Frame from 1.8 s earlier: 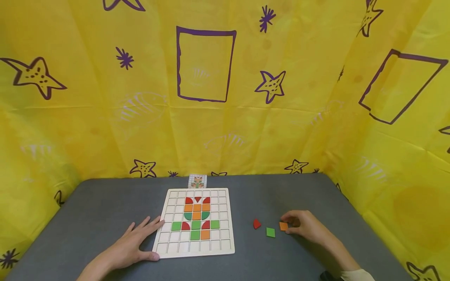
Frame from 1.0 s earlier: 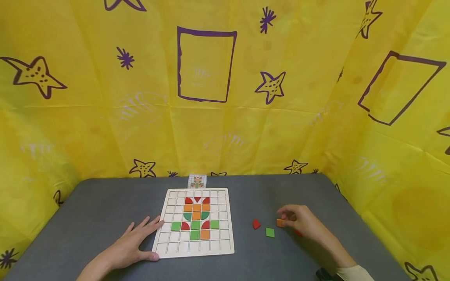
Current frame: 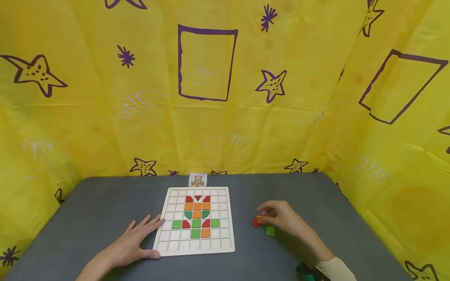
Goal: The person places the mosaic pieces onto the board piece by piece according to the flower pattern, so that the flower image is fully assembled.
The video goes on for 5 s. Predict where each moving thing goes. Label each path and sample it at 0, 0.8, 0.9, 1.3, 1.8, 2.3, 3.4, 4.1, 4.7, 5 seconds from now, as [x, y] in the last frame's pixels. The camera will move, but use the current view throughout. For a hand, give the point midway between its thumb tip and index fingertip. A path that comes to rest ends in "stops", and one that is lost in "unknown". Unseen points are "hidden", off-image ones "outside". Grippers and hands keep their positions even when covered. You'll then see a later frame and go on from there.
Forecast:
orange square mosaic tile: [261, 220] [235, 222] [230, 223] [218, 227] [205, 228] [190, 230] [185, 235] stops
right hand: [258, 219] [230, 222] [225, 223] [213, 227] [200, 228] [185, 231] [181, 234] [209, 223] [253, 219] [268, 223]

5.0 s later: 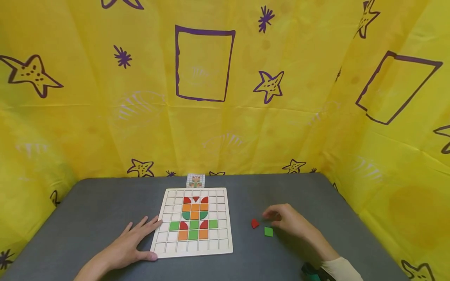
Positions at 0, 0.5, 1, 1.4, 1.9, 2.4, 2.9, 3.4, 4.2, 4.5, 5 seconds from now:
red quarter-circle mosaic tile: [298, 232] [298, 232] [298, 230] [302, 232] [301, 238] [288, 232] [268, 224] [251, 224] [229, 228] [220, 230] [214, 232]
right hand: [266, 223] [292, 232] [294, 235] [293, 235] [289, 233] [280, 227] [263, 222] [248, 223] [225, 227] [216, 228] [210, 229]

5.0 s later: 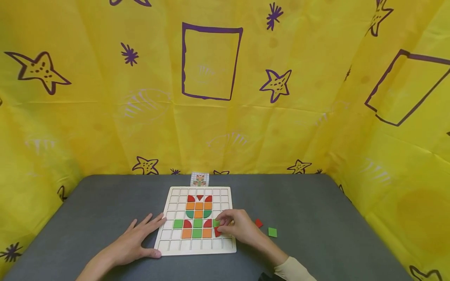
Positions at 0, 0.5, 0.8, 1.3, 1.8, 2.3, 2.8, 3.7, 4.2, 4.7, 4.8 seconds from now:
red quarter-circle mosaic tile: [259, 223] [259, 223] [259, 223] [259, 223] [259, 223] [258, 223] [255, 222] [232, 216] [214, 219] [195, 223] [193, 223]
right hand: [213, 229] [211, 231] [211, 232] [211, 232] [237, 221] [254, 221] [250, 225] [226, 217] [209, 220] [190, 225] [187, 225]

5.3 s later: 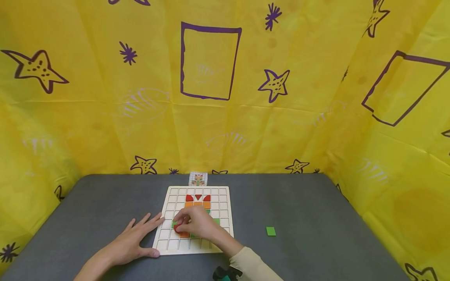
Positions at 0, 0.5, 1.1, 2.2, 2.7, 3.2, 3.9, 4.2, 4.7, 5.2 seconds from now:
right hand: [170, 229] [166, 233] [168, 232] [169, 232] [184, 224] [212, 220] [255, 225] [264, 229] stops

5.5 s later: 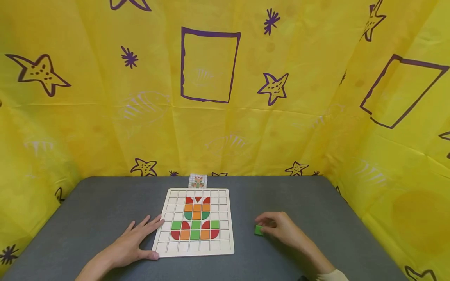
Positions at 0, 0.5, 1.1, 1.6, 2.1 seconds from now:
green square mosaic tile: [259, 230] [240, 231] [215, 240] [198, 240] [194, 242]
right hand: [255, 229] [236, 230] [210, 239] [193, 241] [189, 243]

